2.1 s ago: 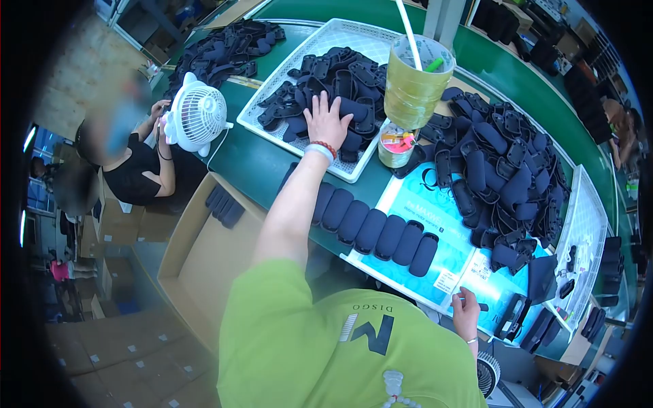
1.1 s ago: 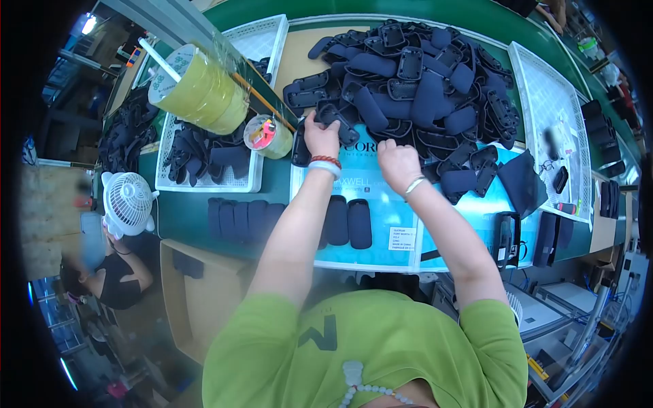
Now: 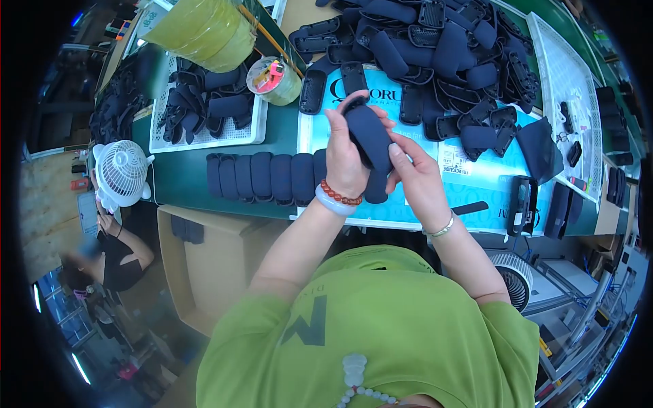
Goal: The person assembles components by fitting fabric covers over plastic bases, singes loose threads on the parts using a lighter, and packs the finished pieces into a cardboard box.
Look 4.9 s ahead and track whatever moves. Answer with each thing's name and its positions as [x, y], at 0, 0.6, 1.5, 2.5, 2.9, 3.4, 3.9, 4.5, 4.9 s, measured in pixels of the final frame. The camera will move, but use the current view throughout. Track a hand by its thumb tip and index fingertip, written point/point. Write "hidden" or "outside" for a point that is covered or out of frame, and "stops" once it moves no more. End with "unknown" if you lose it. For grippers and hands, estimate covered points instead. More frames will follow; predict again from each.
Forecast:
dark fabric-covered shell: [369, 138] [416, 187] [394, 178] stops
black plastic shell: [312, 91] [312, 91] [310, 103] [350, 112] hidden hidden hidden hidden hidden
dark fabric-covered shell: [354, 79] [354, 79] [374, 75] [364, 134] [441, 199] [430, 172] [438, 175] stops
black plastic shell: [411, 103] [411, 103] [411, 103] [411, 103] [411, 103] [415, 104] [385, 113] [336, 125] hidden
dark fabric-covered shell: hidden hidden hidden hidden hidden hidden [453, 95] [364, 139] [356, 132]
left hand: [324, 109]/[369, 96] [318, 122]/[314, 113] [316, 126]/[316, 109] [328, 126]/[370, 115] [419, 201]/[424, 193] [418, 107]/[399, 94] [388, 114]/[391, 98] [304, 108]/[346, 94] [335, 127]/[356, 106]
right hand: [392, 151]/[387, 135] [420, 190]/[423, 190] [379, 91]/[380, 88] [379, 156]/[383, 141] [434, 214]/[435, 199] [430, 180]/[443, 170] [468, 117]/[466, 106] [379, 123]/[366, 112] [374, 129]/[367, 112]

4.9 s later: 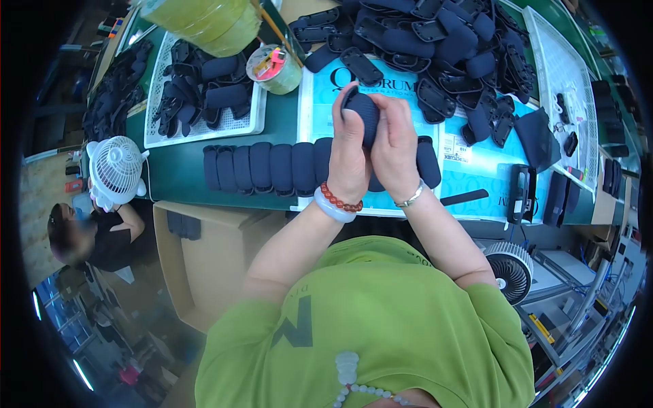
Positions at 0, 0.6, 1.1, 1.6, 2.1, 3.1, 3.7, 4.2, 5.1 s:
dark fabric-covered shell: [361, 117] [465, 159] [470, 134] [470, 132] [470, 132] hidden hidden hidden hidden
dark fabric-covered shell: [436, 99] [436, 99] [419, 97] [393, 109] [374, 109] [410, 169] [447, 173] [451, 175] [425, 173]
left hand: [343, 110]/[362, 91] [380, 90]/[375, 92] [411, 88]/[401, 80] [375, 84]/[390, 83] [325, 77]/[374, 78] [397, 134]/[415, 133] [207, 176]/[202, 178] [214, 168]/[205, 164] [227, 170]/[222, 168]
right hand: [381, 113]/[374, 97] [472, 157]/[474, 151] [469, 143]/[478, 131] [469, 86]/[476, 75] [508, 63]/[502, 60] [398, 179]/[407, 148] [450, 173]/[459, 163] [443, 171]/[455, 166] [407, 166]/[433, 144]

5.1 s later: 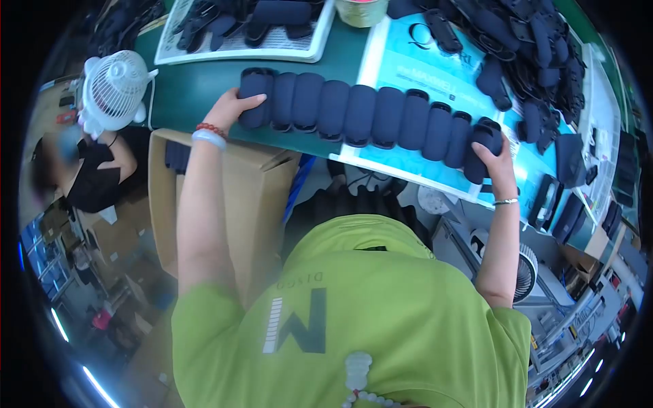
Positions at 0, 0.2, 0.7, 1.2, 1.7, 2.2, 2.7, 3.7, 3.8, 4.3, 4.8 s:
dark fabric-covered shell: [486, 138] [486, 140] [485, 144] [494, 149] [489, 146] [502, 145] [485, 136] hidden hidden [493, 137] [493, 137]
dark fabric-covered shell: [480, 155] [477, 155] [474, 158] [486, 158] [483, 156] [500, 164] [480, 149] [529, 156] [530, 158] [537, 176] [533, 199]
dark fabric-covered shell: hidden hidden hidden hidden hidden hidden hidden hidden hidden [528, 169] [515, 182]
dark fabric-covered shell: [254, 97] [258, 96] [254, 88] [235, 87] [234, 86] [241, 91] [237, 84] hidden hidden [244, 90] [244, 90]
dark fabric-covered shell: [267, 92] hidden hidden hidden hidden hidden hidden hidden hidden [223, 89] [223, 89]
left hand: [262, 97]/[251, 95] [267, 97]/[262, 91] [262, 96]/[243, 87] [242, 100]/[216, 91] [242, 97]/[216, 89] [240, 86]/[239, 88] [239, 88]/[231, 81] [525, 179]/[520, 129] [525, 184]/[524, 140] [536, 201]/[523, 150] [522, 226]/[526, 142]
right hand: [470, 144]/[491, 130] [474, 145]/[499, 134] [471, 153]/[503, 136] [479, 164]/[511, 144] [478, 163]/[507, 139] [499, 151]/[509, 140] [478, 139]/[504, 131] [538, 166]/[531, 147] [542, 172]/[530, 147] [540, 194]/[536, 156] [527, 219]/[530, 189]

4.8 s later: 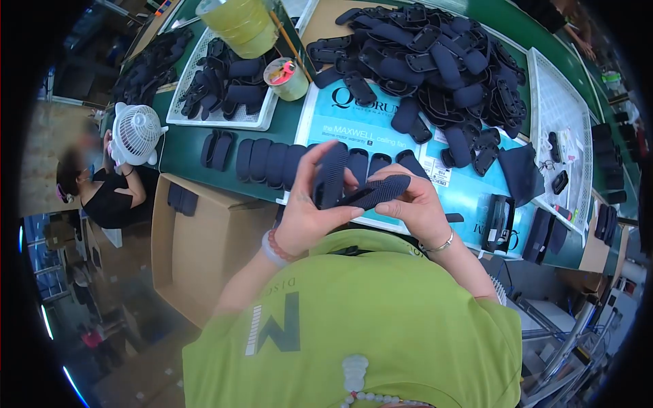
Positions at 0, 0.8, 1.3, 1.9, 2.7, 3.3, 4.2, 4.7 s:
pink lighter: [284, 73] [284, 73] [285, 78] [214, 157] [274, 201] [304, 221] [341, 208] [441, 241]
dark fabric-covered shell: [377, 192] [199, 200] [199, 198] [224, 201] [229, 206] [234, 211] [301, 212] [406, 226]
dark fabric-covered shell: [330, 175] [192, 210] [186, 200] hidden hidden [214, 206] [276, 203] [347, 119]
left hand: [359, 213]/[339, 145] [200, 217]/[193, 195] [192, 207]/[195, 191] [219, 220]/[222, 190] [252, 216]/[263, 189] [222, 226]/[233, 198] [287, 223]/[288, 191] [349, 133]/[349, 108]
right hand: [377, 211]/[371, 183] [196, 212]/[196, 199] [286, 70]/[296, 69] [191, 132]/[194, 124] unknown

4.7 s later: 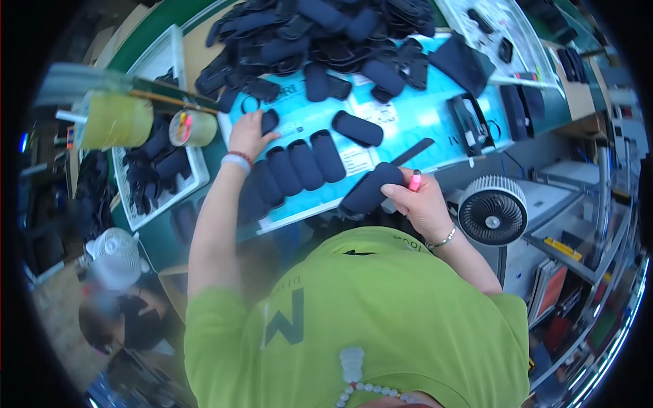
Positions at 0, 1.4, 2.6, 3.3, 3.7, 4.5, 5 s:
pink lighter: [415, 182] [189, 310] [216, 297] [204, 305] [216, 289] [185, 289] [177, 284]
dark fabric-covered shell: [371, 190] [240, 266] [282, 283] [280, 276] [263, 263] [167, 247] [179, 239]
dark fabric-covered shell: [267, 122] [247, 143] stops
left hand: [276, 134]/[261, 113] [248, 280]/[234, 259] [285, 301]/[284, 278] [281, 295]/[280, 268] [270, 277]/[258, 255] [152, 260]/[164, 233] [161, 246]/[181, 231]
right hand: [385, 189]/[386, 186] [240, 260]/[231, 244] [272, 260]/[281, 260] [261, 262]/[271, 254] [290, 278]/[276, 236] [225, 266]/[203, 231] [210, 237]/[231, 240]

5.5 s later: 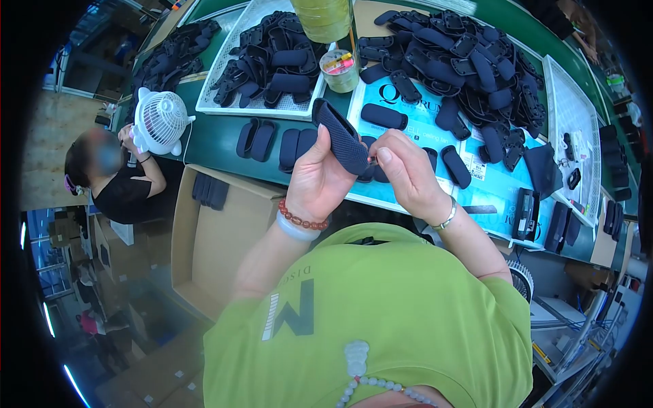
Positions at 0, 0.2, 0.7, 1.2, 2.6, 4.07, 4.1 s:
pink lighter: [375, 159] [380, 156] [379, 177] [417, 145] [363, 146] [386, 157] [386, 159]
dark fabric-covered shell: [341, 137] [341, 138] [346, 139] [347, 144] [338, 144] [349, 160] [348, 161]
left hand: [315, 126]/[345, 128] [313, 127]/[343, 128] [320, 127]/[348, 127] [344, 148]/[357, 133] [343, 150]/[331, 133] [350, 160]/[360, 139] [349, 161]/[361, 143]
right hand: [379, 154]/[374, 157] [384, 151]/[379, 160] [384, 174]/[383, 173] [409, 149]/[404, 143] [362, 123]/[358, 153] [360, 170]/[357, 153] [358, 174]/[356, 155]

